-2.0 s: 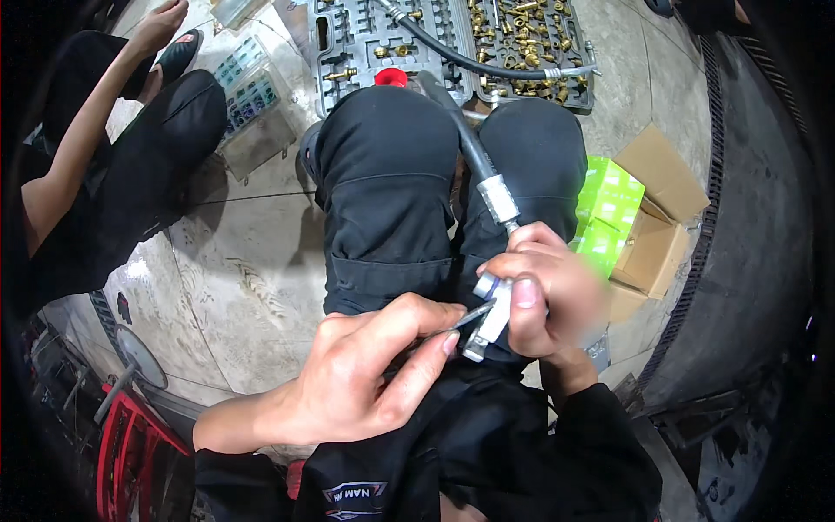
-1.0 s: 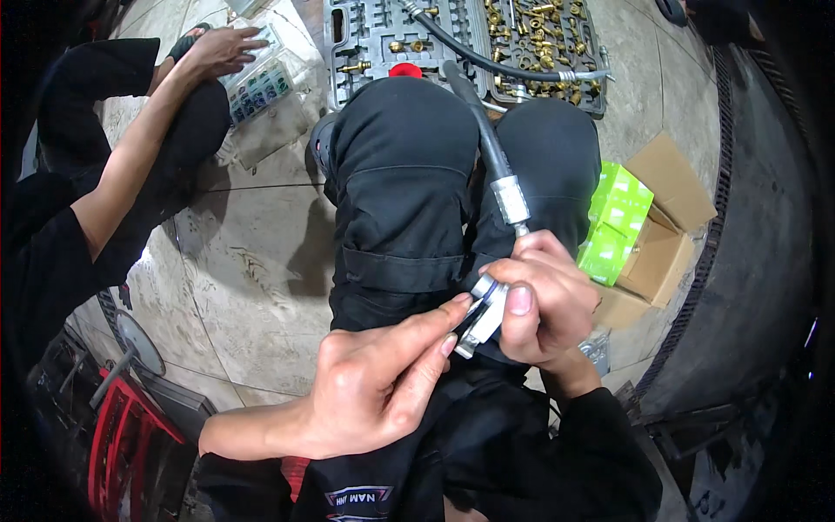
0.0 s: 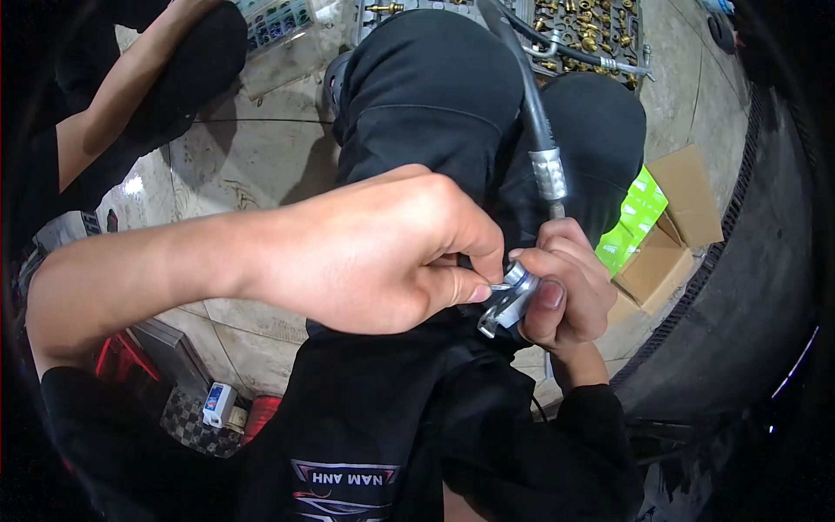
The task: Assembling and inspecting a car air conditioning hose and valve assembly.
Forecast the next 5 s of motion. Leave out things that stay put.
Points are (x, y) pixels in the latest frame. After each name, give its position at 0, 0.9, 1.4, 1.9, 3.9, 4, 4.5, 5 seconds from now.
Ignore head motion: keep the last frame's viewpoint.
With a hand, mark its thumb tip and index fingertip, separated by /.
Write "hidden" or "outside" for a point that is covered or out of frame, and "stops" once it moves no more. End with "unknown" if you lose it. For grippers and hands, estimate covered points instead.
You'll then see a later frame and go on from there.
black AC hose with aluminum block fitting: (532, 102) (527, 100) (525, 106) (526, 107) (646, 271) (661, 240) (684, 264) (712, 255)
dark O-ring: (521, 278) (521, 278) (514, 281) (550, 286) hidden hidden hidden hidden
left hand: (480, 298)/(478, 292) (500, 296)/(472, 286) (501, 302)/(470, 285) (541, 311)/(494, 292) (661, 269)/(651, 234) (669, 243)/(659, 208) (684, 240)/(675, 210) (695, 237)/(692, 203)
right hand: (529, 268)/(519, 251) (530, 266)/(529, 257) (519, 271)/(523, 261) (562, 267)/(556, 265) (691, 215)/(654, 232) (702, 182)/(673, 209) (725, 247)/(688, 204) (693, 237)/(740, 264)

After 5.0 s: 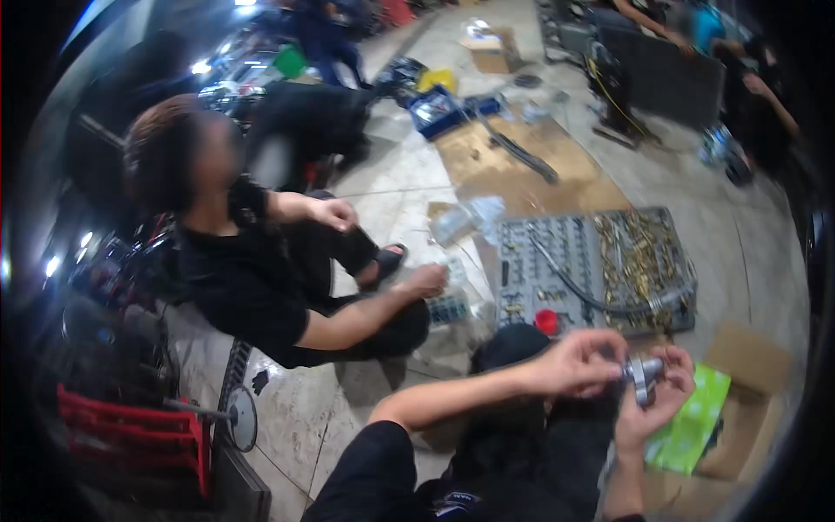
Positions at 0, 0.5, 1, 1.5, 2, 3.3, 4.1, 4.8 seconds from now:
black AC hose with aluminum block fitting: (639, 375) (640, 355) (641, 346) (646, 323) (660, 321) (557, 336) (578, 314) (591, 307)
dark O-ring: hidden (631, 362) (631, 355) (638, 334) (648, 335) hidden (526, 300) (515, 287)
left hand: (617, 372)/(619, 360) (627, 363)/(626, 350) (628, 362)/(628, 348) (631, 344)/(632, 325) (644, 342)/(644, 324) (646, 355)/(647, 337) (527, 306)/(523, 308) (513, 295)/(517, 288)
right hand: (626, 374)/(662, 367) (635, 374)/(651, 384) (643, 369)/(643, 353) (645, 340)/(654, 322) (659, 342)/(660, 327) (668, 342)/(666, 329) (649, 309)/(653, 293) (658, 299)/(662, 285)

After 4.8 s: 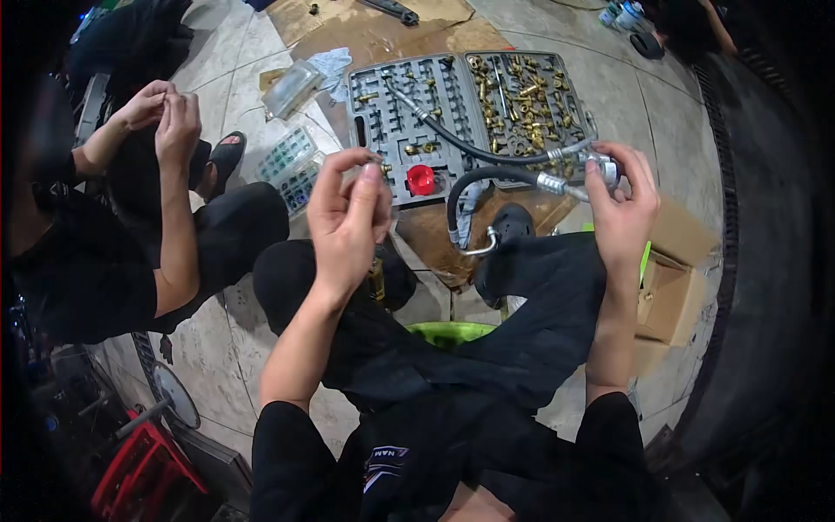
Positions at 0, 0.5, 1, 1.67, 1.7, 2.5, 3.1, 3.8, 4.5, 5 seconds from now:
black AC hose with aluminum block fitting: (496, 172) (530, 151) (577, 164) (572, 158) (572, 158) (543, 163) (517, 120) (519, 141) (502, 148) (505, 140)
left hand: (373, 172)/(377, 161) (429, 177)/(427, 179) (480, 228)/(477, 226) (443, 189)/(438, 190) (442, 189)/(438, 191) (346, 59)/(343, 57) (176, 105)/(181, 108) (173, 114)/(179, 111) (175, 111)/(181, 110) (207, 91)/(214, 87)
right hand: (596, 168)/(602, 150) (625, 159)/(635, 145) (658, 202)/(670, 186) (642, 225)/(657, 205) (642, 225)/(657, 205) (625, 171)/(638, 154) (613, 121)/(625, 102) (604, 132)/(615, 110) stops

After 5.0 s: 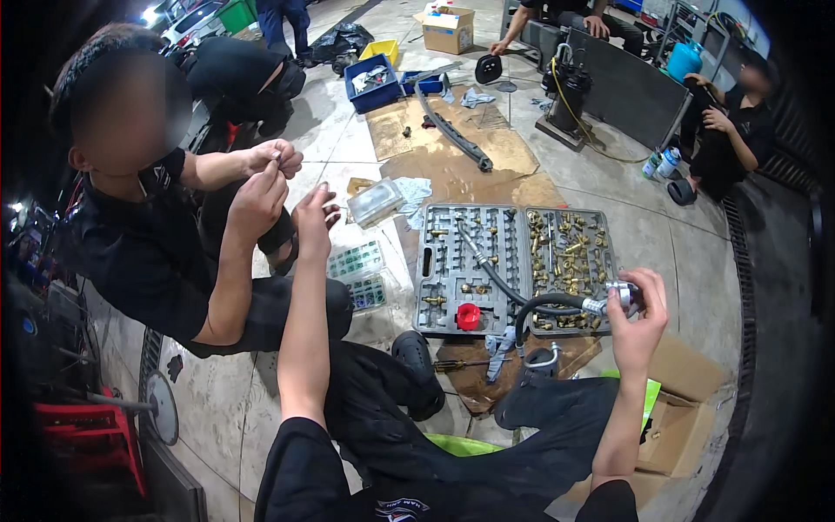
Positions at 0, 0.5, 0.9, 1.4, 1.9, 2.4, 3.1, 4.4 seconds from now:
black AC hose with aluminum block fitting: (544, 299) (540, 304) (528, 320) (532, 301) (533, 308) (553, 313) (598, 312) (609, 335)
green O-ring: hidden hidden hidden hidden hidden (535, 313) (578, 308) hidden
left hand: (325, 187)/(329, 186) (531, 334)/(535, 298) (521, 329)/(529, 301) (513, 321)/(512, 274) (508, 322)/(509, 279) (513, 321)/(518, 314) (566, 321)/(596, 299) (507, 341)/(500, 338)
right hand: (616, 294)/(624, 278) (627, 297)/(639, 274) (653, 283)/(652, 257) (641, 270)/(631, 240) (658, 273)/(632, 268) (625, 284)/(612, 302) (670, 297)/(659, 309) (708, 350)/(708, 328)

